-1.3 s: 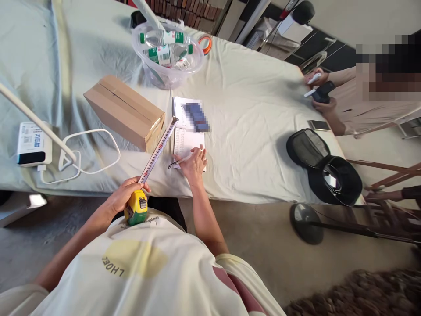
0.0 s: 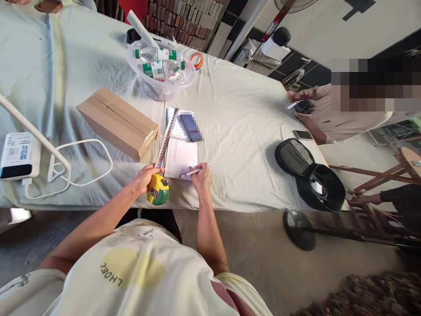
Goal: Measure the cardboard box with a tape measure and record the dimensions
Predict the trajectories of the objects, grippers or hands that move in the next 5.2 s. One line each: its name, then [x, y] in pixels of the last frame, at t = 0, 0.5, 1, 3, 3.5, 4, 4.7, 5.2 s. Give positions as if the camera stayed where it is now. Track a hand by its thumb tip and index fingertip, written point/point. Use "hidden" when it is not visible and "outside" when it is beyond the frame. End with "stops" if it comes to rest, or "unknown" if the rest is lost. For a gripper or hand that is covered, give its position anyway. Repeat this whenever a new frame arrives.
yellow and green tape measure: [158, 190] [157, 194] [158, 196] [91, 235] [101, 233] [100, 218] [54, 176] [62, 180]
pen: [191, 172] [175, 148] hidden [149, 161] [161, 163] [171, 158] [191, 170] [191, 165]
brown cardboard box: [118, 124] [118, 124] [118, 124] [120, 130] [128, 130] [133, 136] [146, 154] [147, 151]
left hand: [163, 172]/[161, 170] [163, 175]/[161, 176] [164, 178]/[163, 177] [108, 203]/[107, 207] [118, 199]/[119, 205] [121, 190]/[120, 195] [83, 165]/[88, 168] [94, 168]/[96, 170]
right hand: [191, 168]/[198, 168] [178, 140]/[174, 136] unknown

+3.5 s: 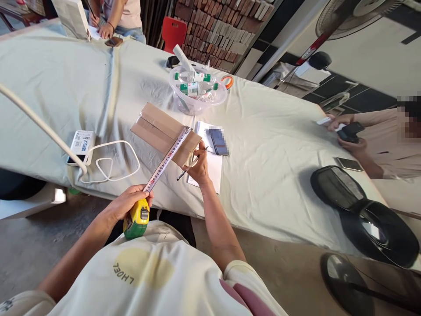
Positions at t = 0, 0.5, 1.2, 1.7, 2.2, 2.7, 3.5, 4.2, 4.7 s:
yellow and green tape measure: [137, 219] [137, 205] [108, 164] [113, 168] [154, 197] [149, 193] [181, 196] [180, 191] [180, 192]
pen: [189, 169] [200, 165] [220, 179] [220, 174] [216, 157] [219, 170] [224, 188] [217, 182] [216, 181]
brown cardboard box: [166, 135] [170, 141] [180, 158] [181, 156] [181, 130] [175, 125] [166, 119] stops
left hand: [153, 192]/[152, 198] [157, 185]/[154, 190] [131, 159]/[131, 162] [138, 163]/[137, 165] [170, 177]/[168, 180] [162, 174]/[160, 176] [190, 181]/[195, 177] stops
right hand: [179, 164]/[193, 154] [186, 159]/[199, 149] [202, 172]/[216, 160] [204, 166]/[217, 161] [206, 146]/[213, 152] unknown

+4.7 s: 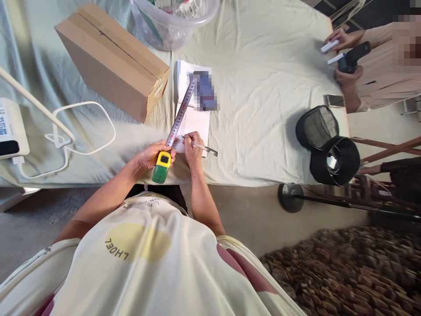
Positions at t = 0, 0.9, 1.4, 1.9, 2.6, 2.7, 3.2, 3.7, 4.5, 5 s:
yellow and green tape measure: [162, 167] [162, 166] [161, 167] [162, 167] [162, 167] [162, 167] [162, 167] [146, 190] [107, 206] [114, 202]
pen: [201, 146] [203, 147] [202, 146] [203, 147] [203, 147] [203, 147] [204, 147] [183, 140] [161, 130] [169, 135]
brown cardboard box: [114, 61] [114, 61] [114, 61] [114, 61] [114, 61] [114, 61] [114, 61] [114, 61] [103, 91] [116, 94]
left hand: [172, 150]/[178, 145] [171, 150]/[177, 145] [172, 150]/[177, 145] [171, 150]/[176, 145] [172, 150]/[175, 146] [172, 150]/[175, 146] [172, 151]/[180, 145] [160, 169]/[164, 168] [117, 176]/[122, 174] [125, 175]/[129, 174]
right hand: [187, 136]/[186, 140] [191, 136]/[188, 140] [189, 137]/[187, 141] [191, 137]/[188, 141] [191, 137]/[189, 141] [191, 137]/[189, 141] [192, 137]/[190, 142] [169, 131]/[183, 128] [145, 131]/[160, 116] [152, 137]/[171, 120]

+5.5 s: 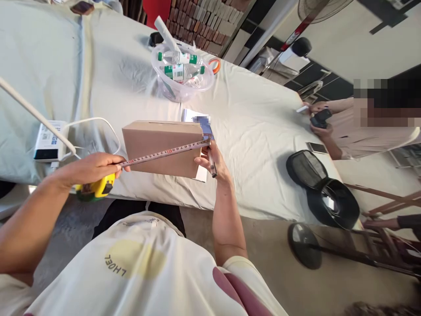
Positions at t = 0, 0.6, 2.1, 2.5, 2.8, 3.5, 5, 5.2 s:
yellow and green tape measure: [97, 187] [89, 169] [129, 196] [145, 198] [163, 191] [167, 183] stops
pen: [211, 162] [216, 180] [173, 144] [198, 160] [207, 175] stops
brown cardboard box: [163, 148] [166, 162] [155, 106] [146, 109] stops
left hand: [124, 169]/[125, 175] [117, 161]/[118, 164] [138, 174]/[140, 175] [156, 179]/[157, 179] [175, 174]/[178, 170] [178, 170]/[183, 167] stops
right hand: [194, 158]/[201, 148] [198, 177]/[207, 165] [159, 135]/[174, 131] [195, 150]/[195, 145] [197, 160]/[194, 161] [191, 163]/[188, 166] stops

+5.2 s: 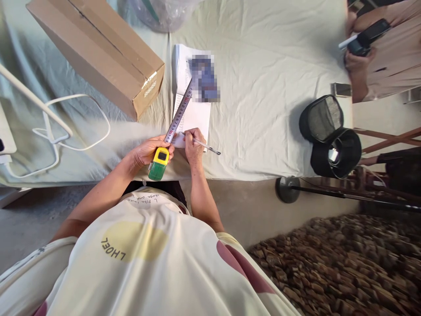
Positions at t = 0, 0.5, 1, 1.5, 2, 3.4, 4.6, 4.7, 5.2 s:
yellow and green tape measure: [159, 163] [158, 163] [158, 163] [159, 163] [155, 174] [78, 234] [97, 222] [98, 223] [86, 220]
pen: [203, 144] [203, 144] [205, 145] [204, 145] [209, 149] [156, 123] [167, 129] [168, 130] [192, 130]
brown cardboard box: [100, 53] [100, 53] [100, 53] [100, 53] [100, 53] [101, 67] [109, 83] [109, 79] [123, 108]
left hand: [171, 146]/[178, 139] [170, 147]/[177, 140] [170, 147]/[177, 139] [170, 147]/[178, 140] [170, 154]/[174, 152] [80, 209]/[86, 206] [106, 194]/[111, 195] [108, 195]/[113, 194] [113, 193]/[116, 193]
right hand: [188, 133]/[185, 137] [189, 133]/[187, 137] [192, 133]/[188, 137] [190, 134]/[187, 137] [204, 124]/[196, 127] [132, 125]/[160, 109] [147, 131]/[170, 111] [148, 132]/[172, 111] [172, 128]/[186, 106]

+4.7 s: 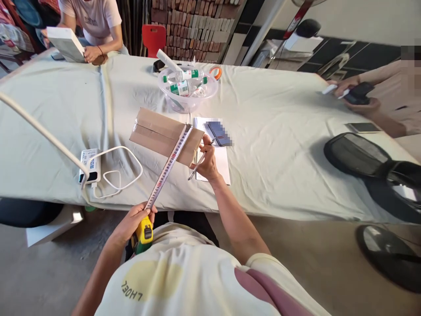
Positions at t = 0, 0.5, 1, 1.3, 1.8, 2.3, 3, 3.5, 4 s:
yellow and green tape measure: [144, 234] [141, 224] [115, 200] [117, 197] [156, 220] [156, 221] [151, 215] [173, 208] [192, 195]
pen: [198, 164] [216, 162] [249, 178] [250, 181] [222, 170] [211, 151] [181, 149] [228, 173] [228, 178]
brown cardboard box: [166, 137] [173, 149] [198, 167] [200, 170] [183, 151] [173, 130] [161, 127] stops
left hand: [154, 210]/[156, 212] [161, 205]/[161, 207] [137, 187]/[138, 190] [138, 186]/[137, 188] [169, 198]/[171, 201] [162, 198]/[165, 201] [155, 193]/[156, 195] [181, 189]/[184, 186] [200, 180]/[204, 176]
right hand: [184, 166]/[200, 152] [202, 160]/[210, 148] [230, 175]/[235, 162] [230, 176]/[235, 165] [209, 162]/[217, 162] [199, 140]/[208, 146] [169, 146]/[184, 139] [221, 158]/[216, 158] [212, 168]/[210, 173]

